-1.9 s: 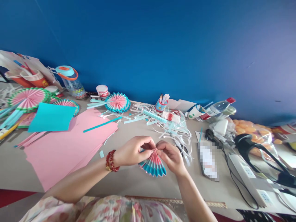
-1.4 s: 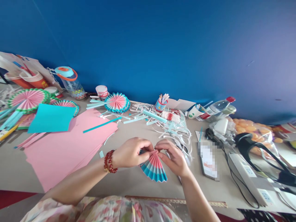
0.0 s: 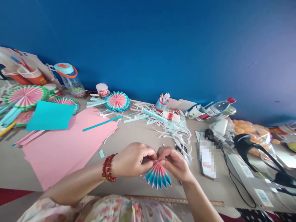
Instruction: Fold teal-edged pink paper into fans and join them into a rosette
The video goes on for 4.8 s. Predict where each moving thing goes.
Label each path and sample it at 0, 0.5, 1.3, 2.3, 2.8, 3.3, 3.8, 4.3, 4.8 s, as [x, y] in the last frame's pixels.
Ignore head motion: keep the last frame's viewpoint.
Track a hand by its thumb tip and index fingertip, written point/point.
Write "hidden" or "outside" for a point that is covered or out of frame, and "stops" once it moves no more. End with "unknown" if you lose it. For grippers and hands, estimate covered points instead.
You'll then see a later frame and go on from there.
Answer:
pink and teal pleated paper fan: [159, 175] [160, 174] [160, 167] [155, 177] [161, 172] [169, 166] [173, 161] [173, 161] [168, 165]
left hand: [154, 162]/[155, 165] [155, 164]/[157, 167] [158, 161]/[157, 162] [158, 164]/[156, 165] [157, 154]/[154, 158] [157, 151]/[152, 155] [157, 151]/[153, 156] [157, 151]/[156, 155] [157, 149]/[154, 153]
right hand: [161, 162]/[160, 161] [162, 163]/[161, 157] [162, 157]/[160, 161] [160, 165]/[159, 164] [159, 166]/[162, 151] unknown

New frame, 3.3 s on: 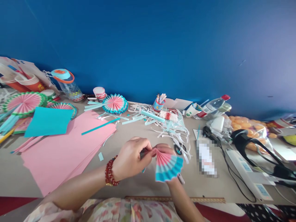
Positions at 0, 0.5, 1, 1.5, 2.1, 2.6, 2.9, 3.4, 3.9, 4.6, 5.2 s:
pink and teal pleated paper fan: [166, 164] [170, 159] [170, 159] [165, 163] [154, 165] [153, 165] [149, 165] [152, 176] [155, 173] [157, 162] [152, 156]
left hand: [154, 150]/[150, 154] [154, 150]/[151, 155] [154, 149]/[153, 154] [154, 148]/[151, 152] [150, 148]/[149, 154] [151, 148]/[149, 152] [152, 149]/[150, 154] [154, 155]/[154, 161] [152, 156]/[156, 158] [153, 162]/[160, 154] [155, 164]/[159, 154]

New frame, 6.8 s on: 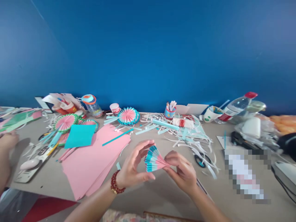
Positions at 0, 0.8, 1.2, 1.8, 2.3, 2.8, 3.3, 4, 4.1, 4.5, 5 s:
pink and teal pleated paper fan: [155, 160] [152, 156] [152, 160] [157, 167] [162, 161] stops
left hand: [154, 180]/[148, 144] [146, 167]/[149, 142] [149, 155]/[147, 144] [158, 158]/[151, 157] [162, 152]/[157, 152] stops
right hand: [164, 166]/[164, 165] [160, 159]/[160, 158] [160, 157]/[157, 153] [159, 157]/[157, 153] [165, 153]/[160, 148] [162, 153]/[161, 149] [162, 154]/[160, 149] [162, 154]/[163, 150] stops

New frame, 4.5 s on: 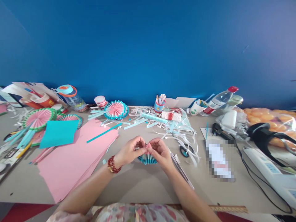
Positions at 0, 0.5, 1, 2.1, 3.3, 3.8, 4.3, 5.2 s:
pink and teal pleated paper fan: [148, 156] [148, 155] [148, 155] [148, 156] [151, 150] [152, 151] [155, 151] [156, 144]

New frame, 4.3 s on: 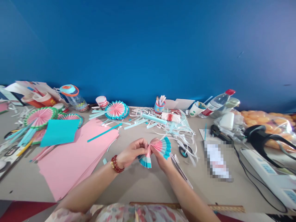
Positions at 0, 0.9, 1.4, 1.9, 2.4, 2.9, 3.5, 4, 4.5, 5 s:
pink and teal pleated paper fan: [155, 150] [156, 144] [154, 149] [147, 155] [146, 156] [147, 170] [150, 179] [151, 178] [151, 183] [152, 182]
left hand: [151, 150]/[147, 149] [148, 145]/[147, 149] [148, 145]/[147, 150] [147, 145]/[145, 150] [147, 145]/[145, 150] [147, 151]/[151, 155] [149, 161]/[152, 165] [149, 161]/[153, 164] [151, 165]/[154, 170] [152, 164]/[153, 170]
right hand: [151, 146]/[151, 148] [151, 146]/[151, 148] [153, 150]/[150, 151] [152, 152]/[146, 146] [153, 155]/[144, 147] [154, 155]/[151, 152] [154, 162]/[155, 163] [156, 161]/[158, 163] [157, 165]/[162, 172] [157, 166]/[161, 171]

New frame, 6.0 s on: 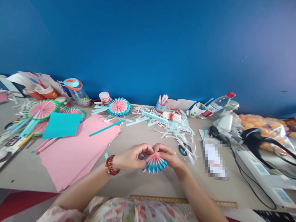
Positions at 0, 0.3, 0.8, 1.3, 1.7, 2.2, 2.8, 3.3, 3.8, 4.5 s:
pink and teal pleated paper fan: [155, 163] [153, 163] [143, 157] [143, 155] [143, 157] [142, 154] [141, 155] [144, 153] [145, 147] [138, 141]
left hand: [147, 165]/[154, 156] [145, 173]/[154, 156] [149, 163]/[148, 155] [143, 160]/[143, 149] [140, 160]/[144, 147] [140, 161]/[141, 141] [142, 160]/[147, 149] [135, 155]/[139, 137] [136, 145]/[140, 137] [145, 143]/[151, 144]
right hand: [156, 154]/[157, 155] [155, 154]/[156, 156] [150, 155]/[151, 158] [155, 156]/[151, 155] [154, 159]/[152, 156] [152, 157]/[150, 153] [150, 155]/[149, 154] [152, 152]/[150, 151] [153, 148]/[152, 148] [148, 152]/[148, 149]

